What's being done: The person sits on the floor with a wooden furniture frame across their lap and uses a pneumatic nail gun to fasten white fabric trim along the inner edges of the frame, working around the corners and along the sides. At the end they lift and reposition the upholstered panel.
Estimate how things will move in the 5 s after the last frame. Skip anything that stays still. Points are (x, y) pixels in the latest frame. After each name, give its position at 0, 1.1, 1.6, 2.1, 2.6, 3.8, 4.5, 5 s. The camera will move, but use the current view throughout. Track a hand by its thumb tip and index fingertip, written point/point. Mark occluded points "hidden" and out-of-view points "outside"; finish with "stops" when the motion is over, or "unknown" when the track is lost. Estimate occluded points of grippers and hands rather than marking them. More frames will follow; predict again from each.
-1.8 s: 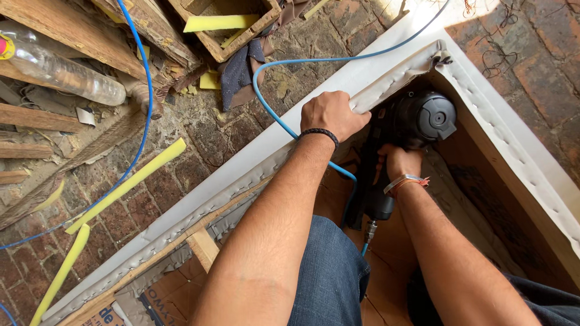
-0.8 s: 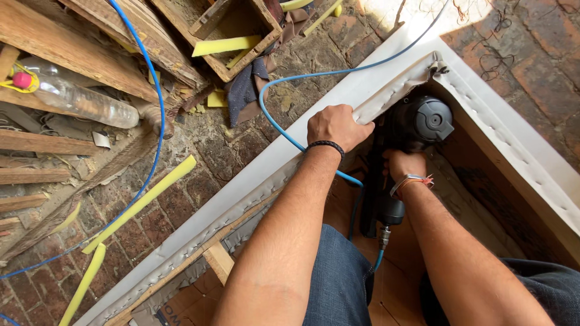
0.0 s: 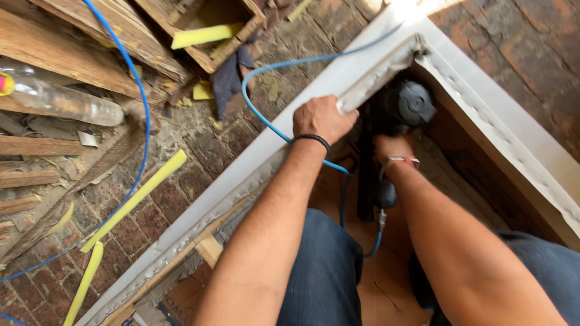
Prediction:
black pneumatic nail gun: (390, 129) (429, 122) (418, 114) (415, 119) (436, 200) (372, 143) (369, 149) (449, 224)
blue air hose: (252, 107) (265, 117) (269, 120) (269, 121) (275, 120) (273, 115) (271, 119) (271, 125)
left hand: (357, 113)/(335, 108) (359, 110)/(338, 102) (360, 109)/(340, 105) (360, 111)/(339, 103) (353, 112)/(334, 102) (348, 104)/(332, 94) (348, 93)/(332, 96) (345, 97)/(326, 101)
right hand: (375, 139)/(376, 146) (412, 142)/(417, 142) (405, 132)/(412, 119) (403, 140)/(412, 141) (415, 203)/(413, 207) (358, 161)/(360, 164) (355, 164)/(358, 168) (429, 222)/(429, 224)

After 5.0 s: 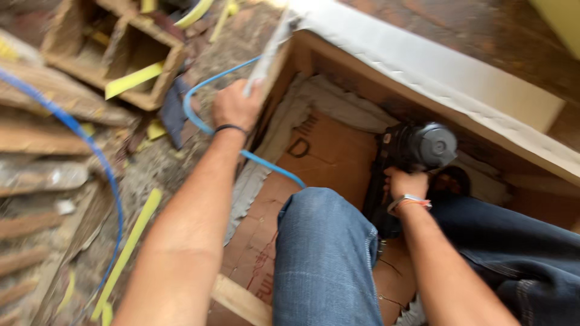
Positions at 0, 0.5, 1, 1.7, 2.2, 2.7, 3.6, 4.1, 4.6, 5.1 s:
black pneumatic nail gun: (406, 163) (403, 174) (362, 192) (417, 287) (411, 281) (420, 283) (449, 273) (447, 272) (463, 259) (456, 261)
blue air hose: (199, 124) (200, 136) (211, 116) (334, 207) (335, 154) (335, 98) (359, 184) hidden hidden hidden
left hand: (260, 80)/(250, 91) (336, 113)/(326, 74) (487, 173)/(469, 146) (460, 172)/(457, 147) (469, 155)/(465, 123) (525, 200)/(569, 166) (528, 196)/outside (535, 200)/outside (533, 199)/outside (526, 198)/outside
right hand: (389, 168)/(390, 170) (388, 178)/(392, 184) (351, 203)/(362, 205) (411, 266)/(407, 268) (409, 262)/(402, 261) (416, 265)/(413, 264) (444, 253)/(442, 251) (447, 252)/(444, 252) (458, 239)/(456, 238) (458, 240)/(454, 237)

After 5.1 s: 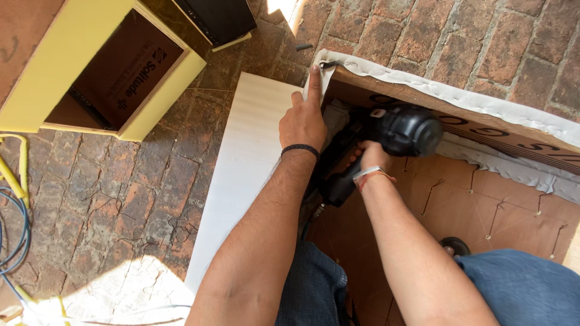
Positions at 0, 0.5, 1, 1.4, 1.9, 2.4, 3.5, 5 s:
black pneumatic nail gun: (382, 140) (367, 135) (374, 149) (351, 130) (347, 132) (343, 138) (330, 164) (325, 178)
blue air hose: hidden hidden (365, 280) (383, 272) (383, 267) (384, 265) (374, 278) (375, 281)
left hand: (308, 116)/(312, 66) (303, 118)/(309, 70) (321, 102)/(309, 65) (315, 88)/(306, 81) (313, 90)/(302, 84) (305, 112)/(295, 95) (303, 111)/(292, 98) (304, 108)/(293, 96)
right hand: (361, 141)/(360, 144) (348, 139)/(342, 141) (360, 160)/(360, 167) (345, 150)/(348, 151) (345, 147)/(350, 146) (339, 156)/(346, 161) (334, 183)/(336, 179) (327, 195)/(330, 189)

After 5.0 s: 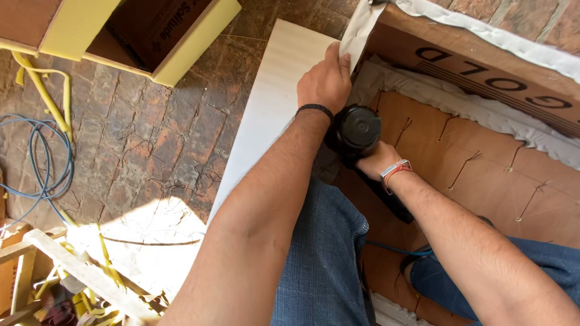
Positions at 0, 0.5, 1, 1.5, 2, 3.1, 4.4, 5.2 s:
black pneumatic nail gun: (355, 140) (346, 140) (342, 147) (347, 140) (407, 113) (396, 116) outside outside
blue air hose: (394, 249) (387, 249) (383, 252) (385, 251) (397, 252) (384, 262) (451, 285) outside
left hand: (344, 56)/(334, 43) (341, 59)/(330, 47) (341, 57)/(331, 45) (340, 57)/(330, 47) (342, 57)/(331, 47) (338, 74)/(317, 57) outside/(542, 87) outside/(573, 93)
right hand: (355, 158)/(359, 153) (355, 163)/(359, 157) (351, 171)/(353, 166) (354, 171)/(361, 169) (394, 131)/(398, 138) (394, 150)/(398, 146) (579, 193)/(577, 195) outside

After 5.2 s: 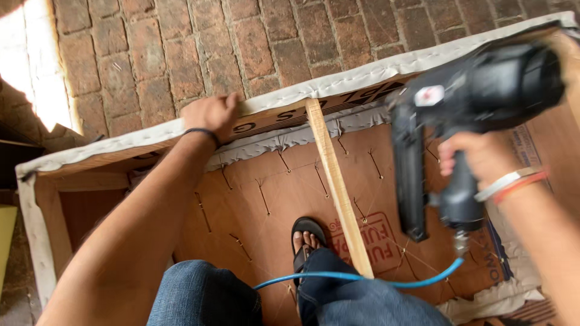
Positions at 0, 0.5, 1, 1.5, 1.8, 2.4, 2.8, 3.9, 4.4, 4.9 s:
black pneumatic nail gun: (458, 122) (356, 144) (340, 141) (340, 141) (357, 142) (365, 138) (364, 139) (395, 152) (398, 153) (487, 145)
blue air hose: (349, 276) (288, 298) (288, 296) (289, 297) (298, 298) (297, 299) (290, 301) (297, 298) (303, 301) (278, 316)
left hand: (241, 91)/(236, 113) (279, 85)/(266, 101) (275, 83)/(257, 113) (286, 81)/(268, 111) (289, 81)/(274, 102) (291, 80)/(274, 107) (295, 77)/(280, 105) (293, 79)/(280, 108) (298, 83)/(286, 114) (285, 171)/(278, 152)
right hand: (448, 146)/(450, 149) (349, 152)/(347, 156) (333, 151)/(333, 156) (326, 151)/(327, 156) (349, 151)/(348, 154) (354, 148)/(353, 150) (355, 147)/(355, 151) (387, 158)/(387, 161) (386, 157)/(385, 160) (460, 145)/(464, 150)

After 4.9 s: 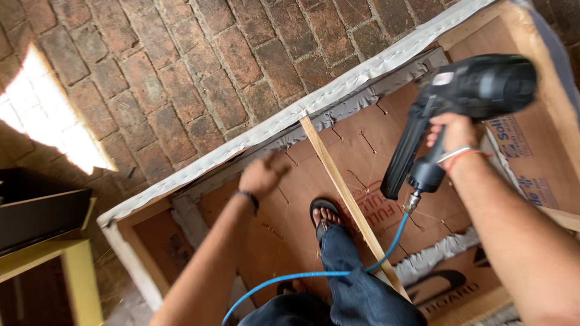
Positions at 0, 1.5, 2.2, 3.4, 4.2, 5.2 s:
black pneumatic nail gun: (453, 110) outside outside outside hidden hidden
blue air hose: (313, 274) outside outside outside hidden hidden
wooden furniture frame with white fabric trim: (353, 204) (353, 204) (353, 204) (353, 204) (356, 267) (354, 259)
left hand: (293, 167)/(283, 150) outside outside outside outside outside
right hand: (432, 114)/(435, 117) outside outside outside outside outside

